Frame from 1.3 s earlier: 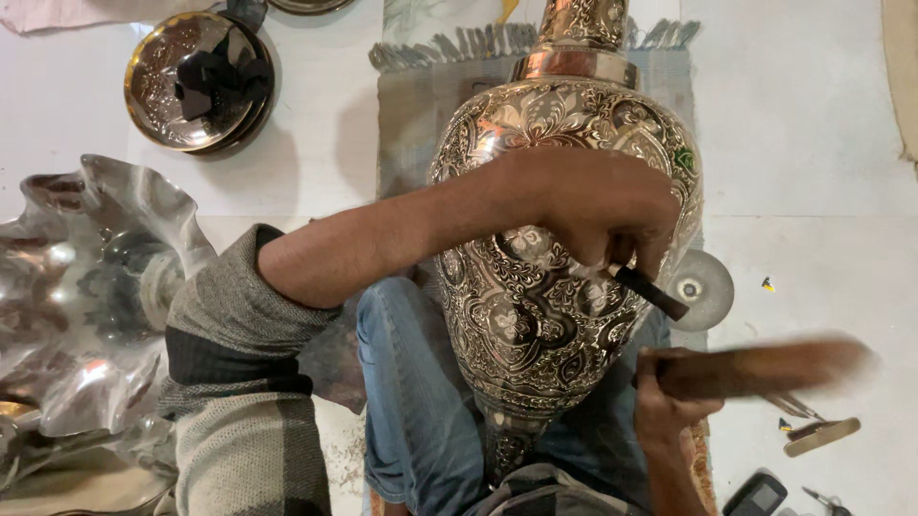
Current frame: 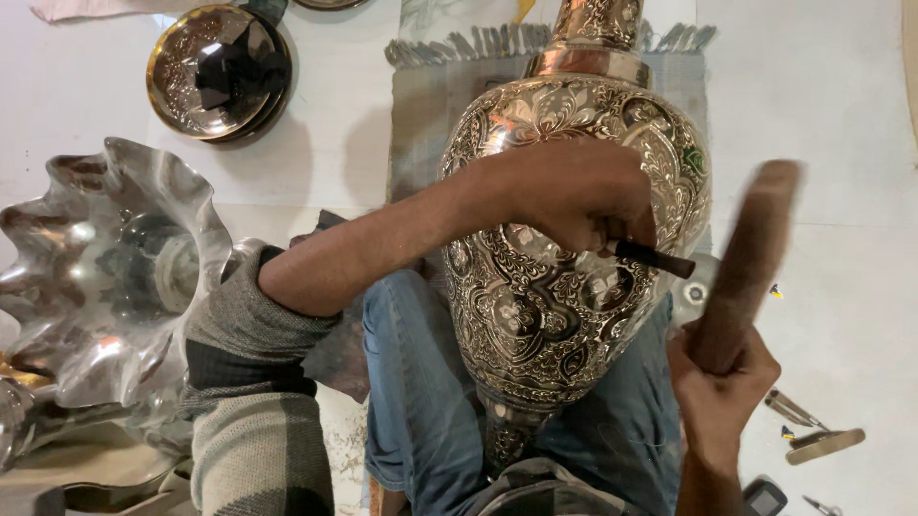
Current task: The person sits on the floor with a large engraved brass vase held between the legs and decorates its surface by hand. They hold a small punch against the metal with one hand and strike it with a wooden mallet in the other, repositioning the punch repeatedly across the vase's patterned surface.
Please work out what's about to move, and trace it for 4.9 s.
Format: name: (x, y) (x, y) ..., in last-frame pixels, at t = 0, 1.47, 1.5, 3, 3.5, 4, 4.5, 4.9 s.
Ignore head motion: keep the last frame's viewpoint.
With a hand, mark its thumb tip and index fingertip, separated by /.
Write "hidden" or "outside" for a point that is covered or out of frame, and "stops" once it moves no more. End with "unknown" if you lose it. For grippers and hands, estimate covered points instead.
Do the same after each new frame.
wooden mallet stick: (746, 269) (727, 373) (680, 339) (726, 389) (711, 340) (738, 355) (770, 342) (787, 360)
small dark metal punch: (653, 258) (629, 277) (626, 273) (650, 295) (651, 284) (657, 272) (655, 257) (650, 256)
left hand: (596, 241)/(633, 252) (581, 249)/(614, 259) (582, 249)/(620, 262) (608, 257)/(644, 282) (602, 257)/(633, 272) (604, 251)/(637, 256) (598, 230)/(644, 243) (591, 230)/(636, 240)
right hand: (672, 333)/(683, 339) (652, 363)/(670, 349) (650, 368)/(669, 349) (651, 349)/(659, 357) (646, 350)/(656, 361) (647, 355)/(658, 362) (670, 360)/(680, 364) (674, 363)/(686, 368)

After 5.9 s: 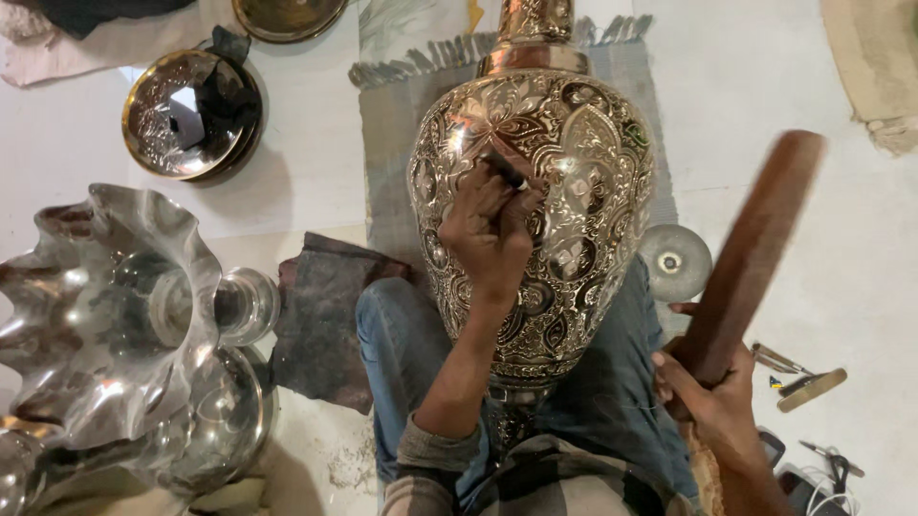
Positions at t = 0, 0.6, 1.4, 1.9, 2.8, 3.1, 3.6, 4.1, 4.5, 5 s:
wooden mallet stick: (749, 258) (515, 116) (477, 89) (526, 119) (577, 100) (551, 115) (511, 72) (528, 94) (522, 71) (557, 108)
small dark metal punch: (508, 171) (507, 171) (522, 154) (534, 160) (538, 158) (528, 159) (525, 151) (527, 151) stops
left hand: (526, 188)/(517, 163) (506, 193)/(508, 157) (531, 170)/(519, 140) (533, 179)/(525, 146) (519, 177)/(534, 133) (502, 181)/(517, 132) (508, 177)/(516, 135) (506, 180)/(519, 135) (505, 181)/(523, 134) (516, 180)/(527, 136)
right hand: (655, 355)/(673, 307) (681, 218)/(663, 148) (642, 171)/(641, 81) (660, 180)/(649, 103) (687, 196)/(681, 133) (694, 194)/(684, 139) (651, 190)/(668, 118) (661, 181)/(671, 119) (661, 177)/(670, 111) (675, 192)/(676, 129)

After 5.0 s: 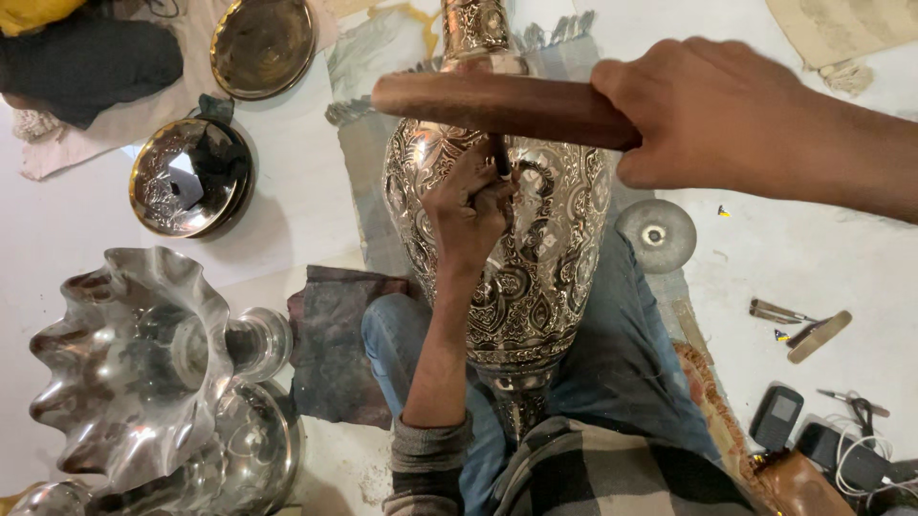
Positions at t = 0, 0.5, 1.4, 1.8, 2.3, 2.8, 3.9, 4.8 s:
wooden mallet stick: (508, 107) (506, 59) (525, 105) (460, 71) (424, 94) (452, 76) (527, 93) (567, 119)
small dark metal punch: (501, 155) (498, 150) (461, 161) (472, 162) (479, 155) (496, 149) (524, 148) (540, 160)
left hand: (490, 182)/(491, 139) (488, 175)/(488, 134) (484, 185)/(476, 160) (469, 195)/(460, 151) (485, 181)/(475, 149) (483, 189)/(486, 138) (501, 183)/(519, 138) (518, 193)/(529, 152)
right hand: (632, 164)/(620, 106) (652, 137)/(641, 89) (647, 171)/(626, 129) (607, 141)/(584, 87) (564, 147)/(557, 80) (597, 133)/(589, 71) (650, 160)/(653, 121) (668, 206)/(670, 172)

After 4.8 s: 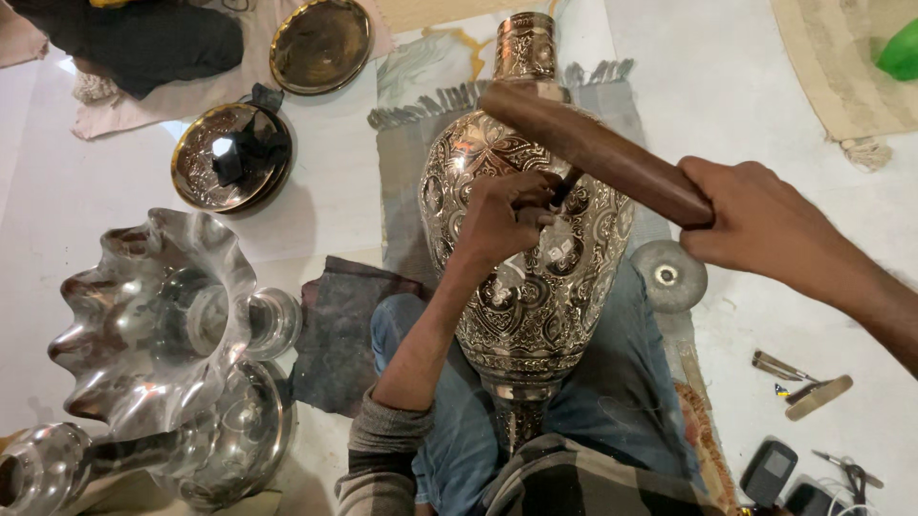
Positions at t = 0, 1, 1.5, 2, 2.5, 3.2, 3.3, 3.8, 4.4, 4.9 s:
wooden mallet stick: (597, 153) (624, 161) (637, 182) (699, 187) (645, 232) (653, 282) (640, 272) (629, 148) (566, 169) (586, 121)
small dark metal punch: (565, 188) (580, 196) (587, 211) (589, 219) (589, 236) (584, 251) (583, 248) (549, 200) stops
left hand: (540, 216)/(556, 179) (541, 222)/(576, 194) (552, 229)/(582, 208) (543, 234)/(582, 215) (546, 238)/(584, 233) (538, 249)/(583, 244) (533, 247)/(586, 239) (513, 225)/(541, 188) (524, 231)/(549, 191) (519, 224)/(546, 200)
right hand: (683, 247)/(689, 216) (677, 264)/(695, 238) (666, 289)/(675, 262) (658, 289)/(676, 266) (646, 325)/(662, 313) (629, 345)/(656, 334) (622, 360)/(639, 344) (681, 265)/(703, 232) (664, 249)/(674, 214) (644, 226)/(657, 195)

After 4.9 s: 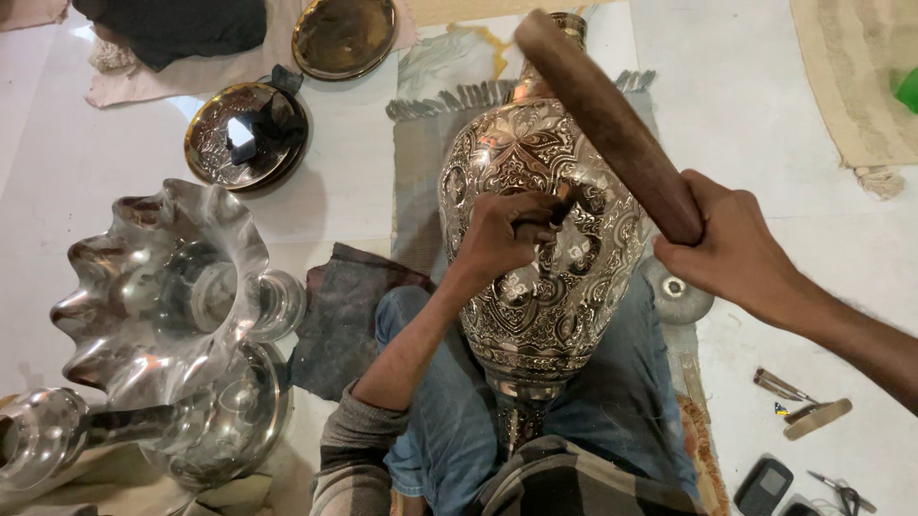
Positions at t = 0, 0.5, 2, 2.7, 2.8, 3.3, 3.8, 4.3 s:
wooden mallet stick: (610, 126) (614, 175) (645, 223) (674, 281) (677, 262) (510, 218) (478, 237) (438, 224)
small dark metal punch: (562, 206) (575, 219) (578, 240) (487, 239) (484, 240) (507, 250) (514, 258) (507, 254)
left hand: (532, 225)/(561, 203) (548, 236)/(577, 214) (539, 252)/(581, 229) (514, 254)/(499, 234) (511, 254)/(494, 233) (525, 253)/(510, 236) (530, 254)/(514, 239) (526, 253)/(522, 244)
right hand: (660, 235)/(674, 205) (674, 276)/(693, 246) (666, 318)/(680, 296) (635, 370)/(649, 355) (640, 347)/(653, 334) (640, 262)/(611, 214) (604, 242)/(613, 220) (550, 243)/(530, 193)

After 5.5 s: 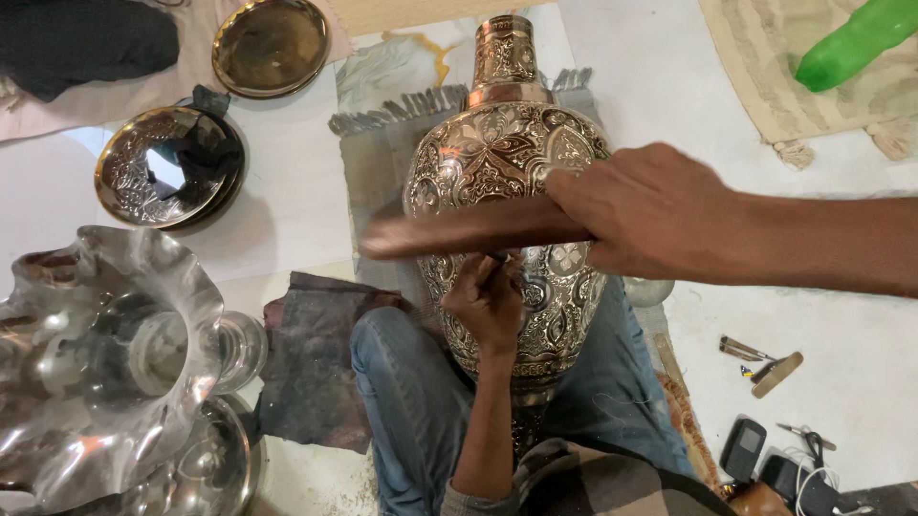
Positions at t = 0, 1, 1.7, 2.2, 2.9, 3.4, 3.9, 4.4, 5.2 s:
wooden mallet stick: (476, 228) (504, 217) (512, 204) (456, 297) (468, 292) (426, 317) (459, 289) (463, 263) (484, 254)
small dark metal punch: (496, 258) (505, 251) (505, 247) hidden hidden hidden hidden (504, 292) (500, 289)
left hand: (502, 252)/(503, 240) (506, 250)/(506, 237) (501, 262)/(512, 245) (501, 289)/(505, 300) (502, 292)/(507, 283) (512, 292)/(509, 286) (507, 283)/(509, 278) (515, 275)/(510, 257) (510, 274)/(507, 257)
right hand: (605, 242)/(579, 195) (629, 237)/(599, 193) (646, 235)/(620, 192) (600, 282)/(563, 245) (584, 252)/(564, 231) (556, 288)/(539, 255) (569, 270)/(553, 246) (589, 255)/(566, 218) (615, 264)/(581, 217)

